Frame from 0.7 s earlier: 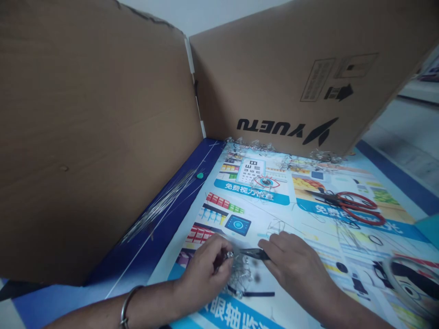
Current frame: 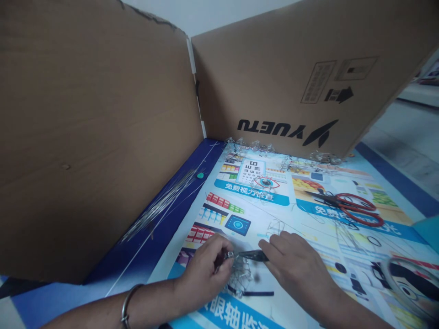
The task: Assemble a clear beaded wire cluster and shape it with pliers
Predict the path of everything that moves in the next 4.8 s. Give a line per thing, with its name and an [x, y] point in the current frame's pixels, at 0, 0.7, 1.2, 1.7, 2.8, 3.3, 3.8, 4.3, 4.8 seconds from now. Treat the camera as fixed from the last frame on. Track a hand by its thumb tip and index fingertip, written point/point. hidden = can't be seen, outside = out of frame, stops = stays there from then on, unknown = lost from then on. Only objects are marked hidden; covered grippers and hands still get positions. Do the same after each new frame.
right hand: [267, 250]/[261, 249] [271, 249]/[264, 249] [273, 251]/[264, 250] [275, 250]/[263, 245] [275, 251]/[265, 246] [275, 251]/[265, 246] [275, 251]/[266, 248] [275, 251]/[265, 250] [276, 246]/[265, 245]

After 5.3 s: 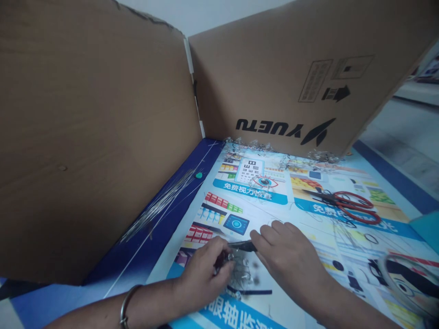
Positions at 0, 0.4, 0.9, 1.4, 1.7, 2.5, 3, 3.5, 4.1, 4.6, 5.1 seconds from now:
clear beaded wire cluster: [238, 270] [240, 271] [240, 273] [239, 274] [236, 277] [238, 277] [238, 274] [248, 259] [259, 246] [261, 244] [262, 244]
dark needle-nose pliers: [247, 246] [246, 245] [246, 245] [259, 261] [252, 262] [249, 259] [250, 259] [260, 250] [274, 242] [279, 236] [278, 235]
left hand: [227, 264]/[229, 261] [232, 259]/[234, 259] [230, 254]/[234, 262] [228, 254]/[230, 263] [227, 256]/[231, 264] [230, 256]/[238, 258] [232, 250]/[236, 254] [243, 238]/[247, 243] [255, 226]/[259, 231] [257, 223]/[261, 229] [258, 228]/[260, 235]
right hand: [260, 237]/[256, 240] [258, 239]/[254, 240] [260, 242]/[255, 243] [253, 269]/[255, 271] [245, 267]/[249, 278] [250, 264]/[252, 274] [252, 263]/[255, 273] [264, 258]/[266, 267] [272, 244]/[279, 257] [274, 240]/[284, 253] [273, 240]/[284, 251]

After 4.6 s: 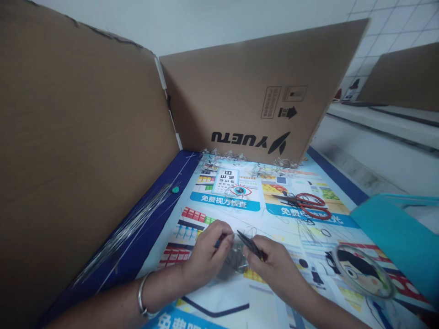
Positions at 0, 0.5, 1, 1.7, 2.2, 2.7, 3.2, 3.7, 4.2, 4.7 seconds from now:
left hand: [230, 236]/[234, 241] [232, 240]/[233, 247] [235, 238]/[232, 244] [232, 236]/[231, 243] [233, 236]/[232, 241] [229, 236]/[227, 243] [225, 239]/[226, 248] [225, 242]/[227, 249] [227, 242]/[229, 251] [230, 241]/[231, 249]

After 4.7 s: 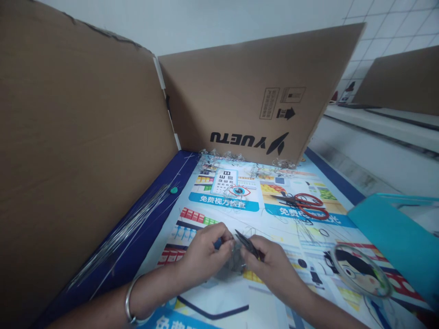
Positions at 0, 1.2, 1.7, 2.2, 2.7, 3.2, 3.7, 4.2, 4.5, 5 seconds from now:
clear beaded wire cluster: [235, 257] [237, 256] [238, 256] [238, 256] [238, 257] [236, 262] [237, 268] [237, 264] stops
dark needle-nose pliers: [249, 245] [250, 252] [250, 252] [250, 254] [250, 254] [250, 256] [249, 257] stops
right hand: [244, 251]/[252, 261] [269, 249]/[265, 255] [269, 249]/[265, 256] [269, 250]/[267, 259] [268, 251]/[266, 260] [268, 256]/[265, 263] [265, 256]/[262, 262] stops

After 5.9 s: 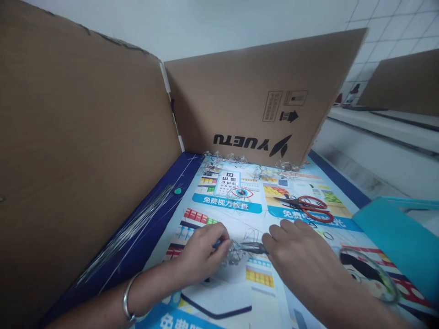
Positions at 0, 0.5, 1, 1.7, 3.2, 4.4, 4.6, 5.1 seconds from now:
clear beaded wire cluster: [233, 254] [234, 257] [234, 258] [234, 259] [229, 268] stops
dark needle-nose pliers: [256, 248] [245, 255] [244, 256] stops
right hand: [277, 242]/[275, 252] [263, 250]/[260, 257] [262, 254]/[258, 258] [265, 258]/[257, 261] [259, 260]/[252, 263] [249, 262]/[251, 265] [248, 262]/[251, 264] [255, 262]/[253, 262]

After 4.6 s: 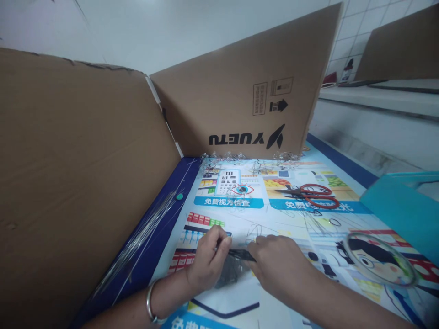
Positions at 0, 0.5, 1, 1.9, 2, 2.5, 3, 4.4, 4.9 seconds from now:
dark needle-nose pliers: [244, 255] [246, 254] [245, 253] [247, 253] [247, 252] [247, 252] [247, 254] [254, 260] [252, 256]
right hand: [252, 259]/[256, 260] [259, 258]/[258, 258] [258, 256]/[256, 259] [260, 257]/[259, 260] [257, 257]/[260, 260] [252, 258]/[259, 261] [257, 258]/[257, 258] [257, 265]/[268, 273] [267, 261]/[263, 262]

